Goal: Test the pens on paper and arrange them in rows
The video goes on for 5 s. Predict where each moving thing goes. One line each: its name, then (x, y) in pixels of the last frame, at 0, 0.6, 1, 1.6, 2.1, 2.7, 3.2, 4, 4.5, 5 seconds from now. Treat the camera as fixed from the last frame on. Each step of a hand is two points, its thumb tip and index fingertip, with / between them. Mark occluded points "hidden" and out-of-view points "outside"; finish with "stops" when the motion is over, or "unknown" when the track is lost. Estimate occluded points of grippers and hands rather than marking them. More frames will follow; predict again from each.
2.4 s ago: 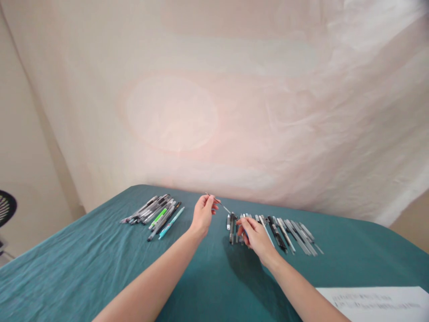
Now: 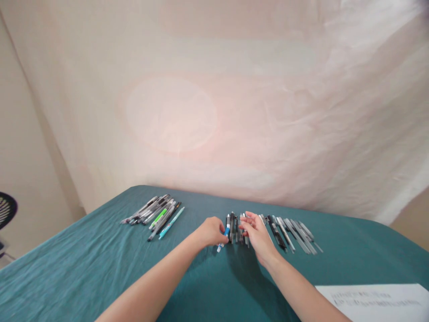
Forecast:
teal pen: (172, 223) (172, 223) (172, 223) (195, 224) (220, 225) (232, 220) (232, 219) (233, 220) (233, 221) (234, 224)
left hand: (225, 241)/(226, 236) (227, 235)/(226, 229) (228, 232)/(224, 227) (181, 212)/(181, 211) (224, 208)/(229, 210) (224, 205)/(231, 204) (224, 206)/(229, 206) stops
right hand: (243, 222)/(246, 214) (243, 224)/(244, 217) (242, 224)/(243, 218) (222, 264)/(214, 268) (225, 236)/(217, 243) (239, 221)/(229, 230) (239, 221)/(233, 232) (238, 223)/(236, 230) (237, 224)/(234, 229) (236, 223)/(232, 229)

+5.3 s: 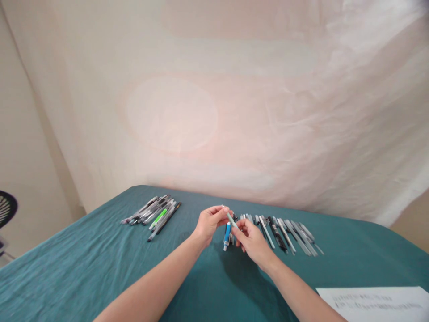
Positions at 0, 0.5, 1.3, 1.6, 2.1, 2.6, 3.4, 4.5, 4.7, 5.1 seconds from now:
teal pen: (234, 224) (234, 224) (239, 231) (239, 230) (235, 232) (237, 232) (252, 236) (221, 230) (216, 229) (219, 231)
white pen refill: hidden hidden (229, 220) (234, 217) (230, 217) (217, 226) (225, 226) stops
left hand: (228, 209)/(229, 210) (227, 209)/(227, 211) (211, 197)/(212, 199) (223, 206)/(225, 209) (231, 215)/(232, 214) (219, 213)/(218, 213) (227, 215)/(225, 213) (225, 225)/(224, 226) (217, 228)/(217, 224) (220, 230)/(220, 226)
right hand: (234, 227)/(234, 230) (234, 228)/(235, 232) (235, 228)/(233, 234) (239, 223)/(235, 229) (237, 224)/(233, 233) (237, 224)/(233, 232) (246, 218)/(241, 221) (249, 216)/(246, 215) (250, 216)/(247, 217) (249, 217)/(247, 219)

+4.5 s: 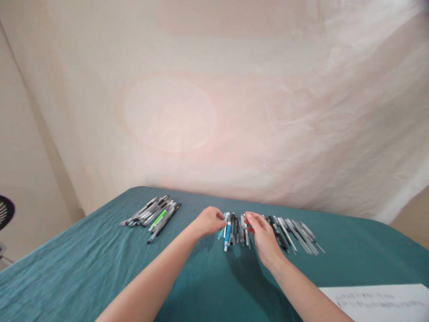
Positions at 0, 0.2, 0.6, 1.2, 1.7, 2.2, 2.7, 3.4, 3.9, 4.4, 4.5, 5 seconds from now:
grey pen with white cap: hidden hidden hidden hidden hidden hidden hidden hidden (179, 213) (251, 257) (253, 254) (266, 281)
left hand: (225, 226)/(224, 226) (217, 229)/(217, 225) (220, 231)/(220, 226) (221, 233)/(221, 225) (217, 234)/(219, 226) (214, 224)/(213, 221) (172, 209)/(172, 210) (167, 215)/(165, 214) (185, 203)/(185, 202) (248, 236)/(249, 237) (251, 240)/(250, 241) (251, 245)/(256, 252)
right hand: (249, 216)/(246, 215) (250, 216)/(247, 217) (249, 217)/(247, 219) (249, 218)/(245, 222) (249, 218)/(245, 223) (241, 221)/(237, 228) (242, 275)/(245, 286) (244, 277)/(246, 288) (245, 277)/(245, 286) (254, 257)/(245, 269) (254, 256)/(246, 266) (256, 255)/(246, 262)

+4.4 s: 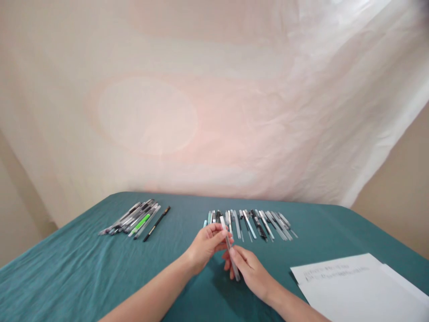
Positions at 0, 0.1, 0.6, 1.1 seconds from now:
grey pen with white cap: (230, 250) (232, 246) (243, 268) (245, 273)
left hand: (227, 231)/(228, 232) (229, 234)/(230, 235) (229, 239)/(235, 245) (230, 241)/(233, 251)

